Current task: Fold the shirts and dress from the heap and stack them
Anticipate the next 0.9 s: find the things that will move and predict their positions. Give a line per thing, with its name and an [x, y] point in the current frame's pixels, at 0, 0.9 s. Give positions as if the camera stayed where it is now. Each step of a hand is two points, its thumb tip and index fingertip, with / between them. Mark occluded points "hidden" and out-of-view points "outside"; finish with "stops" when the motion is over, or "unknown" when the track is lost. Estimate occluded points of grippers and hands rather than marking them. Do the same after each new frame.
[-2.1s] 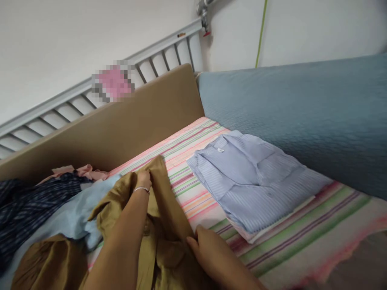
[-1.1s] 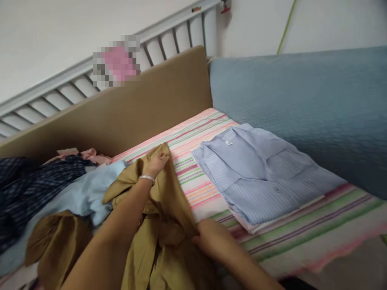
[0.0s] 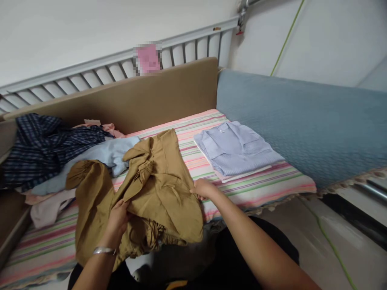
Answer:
left hand: [131, 199]/[131, 196] [184, 234]/[171, 210]
right hand: [190, 192]/[195, 195] [188, 204]/[190, 212]

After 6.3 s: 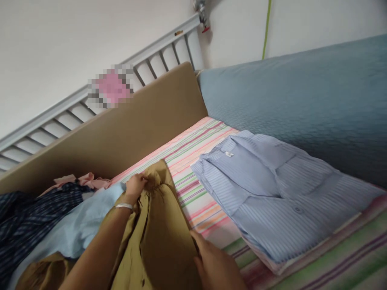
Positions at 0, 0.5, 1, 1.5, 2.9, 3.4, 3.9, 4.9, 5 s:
olive-brown blouse: [151, 250] [151, 271] outside outside outside outside outside outside outside
plain light blue garment: [76, 230] [76, 230] [76, 230] [76, 230] [45, 252] [20, 257] [37, 267] stops
left hand: [143, 182]/[145, 181] [150, 177]/[151, 176] outside outside outside outside outside outside outside
right hand: [202, 260]/[190, 234] [200, 255]/[189, 239] [200, 244]/[195, 233] outside [85, 262]/[81, 236] [13, 221]/[22, 213] [75, 241]/[76, 236] [89, 197]/[93, 194] [82, 199]/[86, 197]

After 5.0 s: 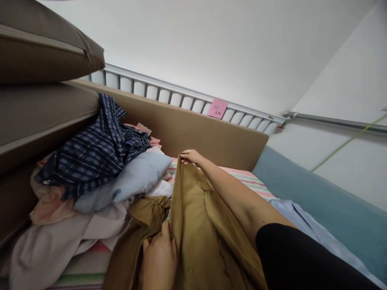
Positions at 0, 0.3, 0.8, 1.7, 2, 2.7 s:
olive-brown blouse: [200, 246] [195, 246] [193, 249] [209, 287] outside outside
left hand: [168, 238]/[168, 222] [162, 231]/[163, 214] [175, 229]/[173, 212] outside outside outside

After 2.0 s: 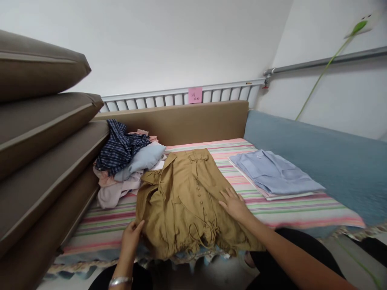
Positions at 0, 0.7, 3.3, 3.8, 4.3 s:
olive-brown blouse: [189, 203] [202, 198] [192, 196] [191, 193] [195, 194]
left hand: [146, 219]/[143, 224] [179, 201]/[173, 206] unknown
right hand: [220, 200]/[219, 191] [191, 235]/[184, 234] [170, 157]/[172, 156] [171, 157]/[170, 157] [163, 188]/[159, 186]

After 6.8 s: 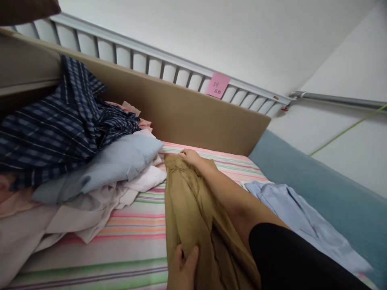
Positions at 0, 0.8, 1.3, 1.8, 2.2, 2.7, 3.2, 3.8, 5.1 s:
olive-brown blouse: [206, 238] [210, 250] [231, 271] [234, 287] outside [226, 262] [232, 259] [225, 272] [225, 275]
right hand: [179, 155]/[179, 154] [187, 172]/[187, 163] outside outside outside [233, 272]/[222, 241] [237, 274]/[225, 247] [224, 223]/[218, 225] [212, 218]/[209, 223]

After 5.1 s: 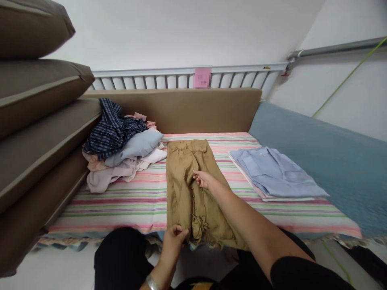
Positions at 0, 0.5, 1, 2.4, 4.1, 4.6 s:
olive-brown blouse: [195, 193] [196, 192] [194, 190] [196, 191] [193, 185] [193, 180]
left hand: [190, 228]/[183, 233] [171, 226]/[170, 231] [177, 235]/[171, 226] [180, 208]/[182, 197] [176, 147]/[176, 148] [178, 142]/[176, 141]

